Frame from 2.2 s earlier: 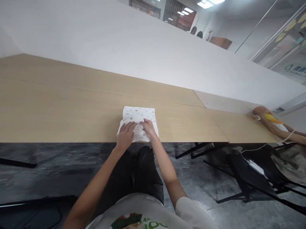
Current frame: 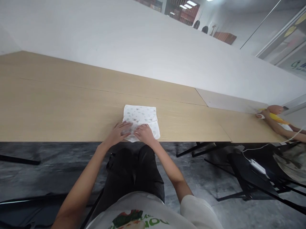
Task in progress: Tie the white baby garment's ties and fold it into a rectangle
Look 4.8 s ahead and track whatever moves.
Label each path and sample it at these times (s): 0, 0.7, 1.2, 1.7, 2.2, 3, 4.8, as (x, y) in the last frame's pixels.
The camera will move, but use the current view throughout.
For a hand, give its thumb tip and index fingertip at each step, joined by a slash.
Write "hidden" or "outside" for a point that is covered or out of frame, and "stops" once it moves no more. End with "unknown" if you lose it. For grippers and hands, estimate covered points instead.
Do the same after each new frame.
left hand: (131, 132)/(132, 125) (125, 129)/(128, 127) (125, 142)/(129, 135) (124, 138)/(126, 134) (127, 120)/(121, 111) (129, 123)/(131, 119) (128, 123)/(130, 120)
right hand: (134, 131)/(134, 131) (137, 136)/(136, 136) (151, 141)/(150, 133) (160, 134)/(159, 134) (158, 120)/(158, 116) (156, 122)/(153, 120) unknown

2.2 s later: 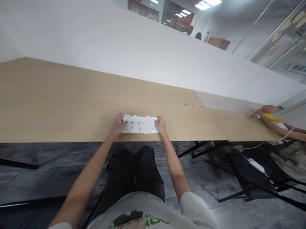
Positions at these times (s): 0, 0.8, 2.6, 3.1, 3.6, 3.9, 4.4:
left hand: (127, 121)/(121, 113) (129, 123)/(131, 120) (128, 124)/(130, 121) stops

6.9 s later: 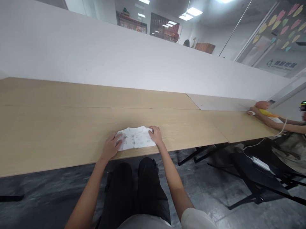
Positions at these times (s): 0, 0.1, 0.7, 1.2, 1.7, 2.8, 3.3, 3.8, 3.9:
white patterned baby garment: (136, 138) (135, 138) (135, 139) (134, 140) (134, 139) (135, 140) (134, 140) (136, 132) (135, 127)
left hand: (121, 140)/(122, 134) (121, 140)/(122, 134) (120, 136)/(119, 131) (120, 136)/(119, 133) (119, 136)/(119, 133) (119, 135)/(119, 133) (119, 135)/(119, 133) (116, 127)/(115, 126) (111, 122)/(108, 121)
right hand: (150, 131)/(148, 130) (150, 131)/(148, 130) (150, 131)/(149, 130) (150, 131)/(148, 130) (150, 131)/(148, 130) (151, 131)/(149, 130) (151, 131)/(149, 130) (157, 122)/(158, 123) (161, 118)/(163, 118)

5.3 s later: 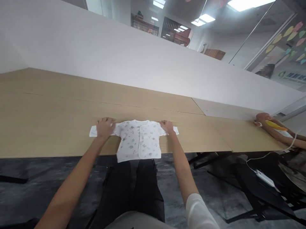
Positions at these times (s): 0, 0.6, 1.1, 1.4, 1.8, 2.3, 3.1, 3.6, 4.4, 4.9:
white patterned baby garment: (139, 139) (138, 136) (138, 132) stops
left hand: (115, 124)/(114, 122) (129, 130)/(127, 123) (136, 125)/(138, 122) (138, 122)/(140, 122) (140, 121)/(140, 122) (139, 121)/(139, 122) (140, 121)/(141, 121) (139, 122)/(140, 120) (139, 127)/(139, 128) (140, 127)/(140, 127)
right hand: (161, 122)/(161, 125) (145, 129)/(146, 127) (142, 121)/(141, 122) (142, 120)/(141, 121) (144, 121)/(141, 120) (142, 122)/(140, 120) (143, 121)/(142, 119) (146, 121)/(144, 119) (142, 128)/(141, 128) (144, 127)/(142, 128)

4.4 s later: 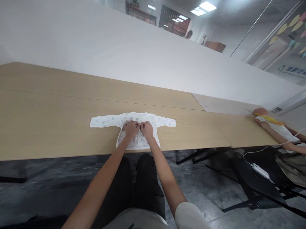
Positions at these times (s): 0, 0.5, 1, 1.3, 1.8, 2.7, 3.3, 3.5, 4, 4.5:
left hand: (138, 125)/(138, 125) (139, 124)/(139, 125) (139, 124)/(141, 123) (140, 125)/(141, 124) (138, 126)/(138, 126) (138, 134)/(138, 134) (137, 133)/(137, 135) (137, 133)/(137, 135) (138, 133)/(139, 134) (139, 134)/(140, 132)
right hand: (141, 125)/(140, 125) (143, 124)/(141, 126) (142, 124)/(140, 125) (142, 124)/(140, 124) (146, 123)/(145, 121) (141, 134)/(140, 134) (142, 133)/(140, 134) (142, 134)/(140, 134) (141, 133)/(139, 133) (144, 133)/(142, 130)

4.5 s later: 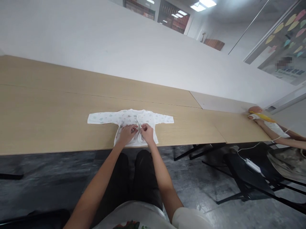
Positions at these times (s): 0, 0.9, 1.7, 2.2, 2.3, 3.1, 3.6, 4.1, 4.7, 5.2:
left hand: (137, 130)/(138, 128) (134, 117)/(136, 117) (137, 116)/(138, 116) (138, 115)/(138, 116) (138, 115)/(138, 116) (138, 116)/(139, 116) (136, 116)/(137, 117) stops
right hand: (142, 129)/(140, 127) (137, 113)/(136, 117) (141, 116)/(140, 114) (141, 116)/(140, 114) (142, 115)/(140, 114) (140, 117)/(139, 113) (139, 117)/(139, 115) (141, 118)/(140, 119) (140, 116)/(141, 117) (141, 116)/(138, 115)

